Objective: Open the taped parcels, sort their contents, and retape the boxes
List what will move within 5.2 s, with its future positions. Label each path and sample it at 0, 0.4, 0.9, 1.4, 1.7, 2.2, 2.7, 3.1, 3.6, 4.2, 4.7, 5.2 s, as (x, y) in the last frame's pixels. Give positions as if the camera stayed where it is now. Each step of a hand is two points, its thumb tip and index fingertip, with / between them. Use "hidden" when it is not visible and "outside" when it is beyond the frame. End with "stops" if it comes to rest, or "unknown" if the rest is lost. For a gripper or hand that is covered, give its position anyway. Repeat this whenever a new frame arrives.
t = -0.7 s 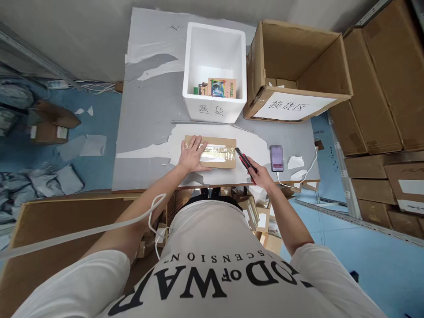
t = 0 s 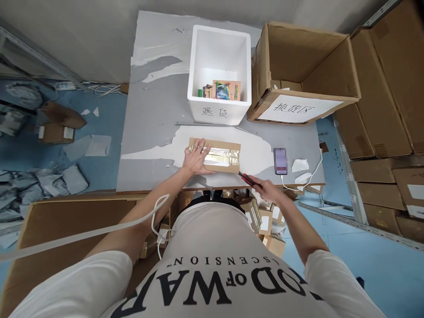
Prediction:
red and black utility knife: (249, 180) (258, 181) (253, 176) (254, 183) (260, 167) (247, 163) (244, 168) (240, 178) stops
left hand: (214, 171)/(210, 144) (215, 172)/(210, 144) (215, 172)/(210, 144) (215, 173)/(210, 145) (215, 173)/(210, 145) (216, 173)/(210, 146) (213, 183)/(215, 166) (213, 185)/(215, 165) (212, 184)/(214, 166) (193, 171)/(196, 147) (193, 169)/(195, 146) (209, 167)/(210, 165)
right hand: (255, 184)/(249, 172) (260, 187)/(257, 175) (253, 179)/(252, 166) (259, 187)/(255, 176) (260, 173)/(266, 164) (249, 169)/(254, 160) (221, 157)/(219, 143) (228, 148)/(221, 144) (224, 131)/(225, 128) (216, 170)/(215, 160) (223, 176)/(220, 175) (224, 164)/(222, 166)

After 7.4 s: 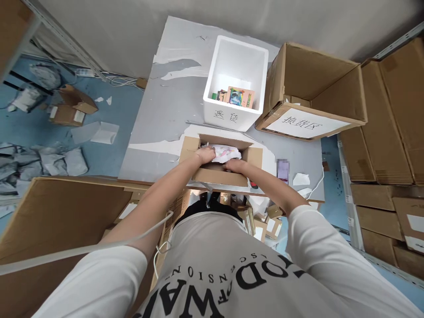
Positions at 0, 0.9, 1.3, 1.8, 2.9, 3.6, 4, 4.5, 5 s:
small taped cardboard parcel: (221, 162) (222, 160) (222, 160) (222, 160) (221, 158) (220, 133) (224, 134) stops
white paper sheet with red print: (225, 154) (221, 144) (159, 129) (166, 154) stops
small crumpled paper wad: hidden (241, 159) (195, 129) (176, 143) (182, 157) stops
green and white product box: hidden (220, 157) (220, 157) (220, 157) (225, 157) (249, 143) (226, 171) (229, 175) (227, 171)
left hand: (210, 158)/(212, 158) (199, 153)/(208, 149) (146, 153)/(153, 141) (163, 173)/(165, 155) (207, 184)/(208, 172) (208, 155)/(210, 144) (210, 161)/(212, 144) (224, 165)/(228, 157) (227, 176)/(229, 175)

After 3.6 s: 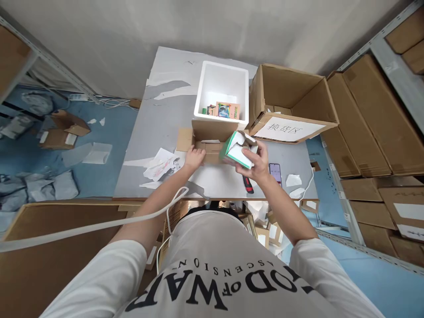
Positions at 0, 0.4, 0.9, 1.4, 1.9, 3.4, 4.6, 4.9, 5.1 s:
green and white product box: (239, 149) (221, 177) (224, 181) (222, 177) (222, 178) (217, 176) (228, 188) stops
pink bottle with silver lid: hidden hidden hidden hidden (222, 176) (229, 166) (232, 156) stops
left hand: (203, 165)/(204, 154) (205, 169)/(205, 153) (218, 171)/(221, 164) (222, 182)/(224, 181) (222, 186)/(220, 168) (225, 185)/(215, 164) (215, 175)/(223, 168) (213, 171)/(223, 169) (214, 172)/(223, 169)
right hand: (234, 167)/(234, 151) (222, 186)/(221, 178) (223, 189)/(224, 179) (224, 191)/(222, 189) (226, 181)/(224, 179) (234, 161)/(231, 147) (246, 125)/(239, 129) (250, 129)/(237, 124) (244, 129)/(238, 128)

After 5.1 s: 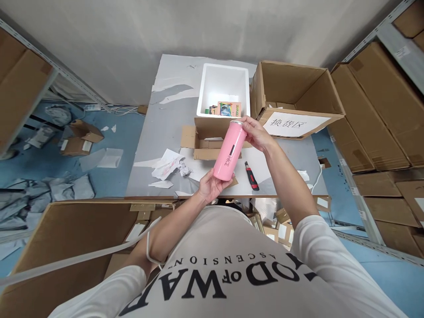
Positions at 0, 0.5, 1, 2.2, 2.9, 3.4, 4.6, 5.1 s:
green and white product box: (230, 181) (230, 181) (230, 181) (230, 181) (224, 180) stops
pink bottle with silver lid: (230, 150) (232, 153) (231, 148) (233, 150) (229, 154) (237, 160) (225, 175) (224, 175)
left hand: (216, 168)/(226, 165) (221, 171)/(229, 169) (224, 173)/(219, 166) (214, 169)/(224, 167) (216, 175)/(228, 175) (224, 193)/(212, 166) (225, 182)/(222, 168) (223, 183)/(221, 168)
right hand: (243, 124)/(238, 124) (242, 124)/(240, 129) (249, 118)/(239, 121) (253, 129)/(244, 121) (240, 137)/(236, 127) (249, 162)/(256, 144) (228, 181)/(223, 168) (227, 183)/(223, 170)

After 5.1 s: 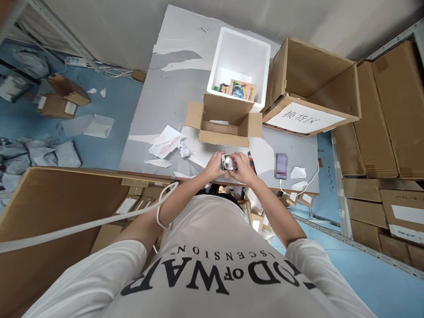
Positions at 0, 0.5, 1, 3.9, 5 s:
small taped cardboard parcel: (225, 122) (225, 122) (225, 122) (225, 134) (226, 152)
left hand: (226, 170)/(226, 154) (227, 169)/(223, 151) (228, 170)/(227, 160) (202, 143)/(201, 139) (204, 165)/(201, 157)
right hand: (231, 170)/(229, 157) (228, 166)/(230, 156) (234, 165)/(233, 154) (240, 150)/(241, 148) (246, 167)/(245, 166)

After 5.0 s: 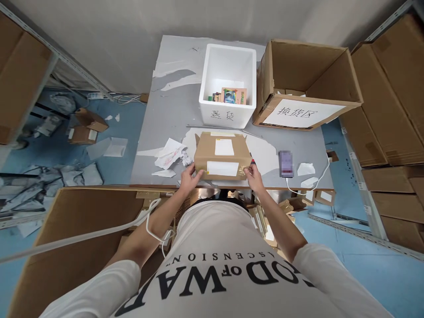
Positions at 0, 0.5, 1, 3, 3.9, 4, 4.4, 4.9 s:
red and black utility knife: (252, 162) (252, 162) (261, 146) (263, 165) (259, 167) stops
white paper sheet with red print: (170, 154) (170, 154) (170, 154) (170, 154) (176, 143) (180, 143) (177, 148) (173, 156)

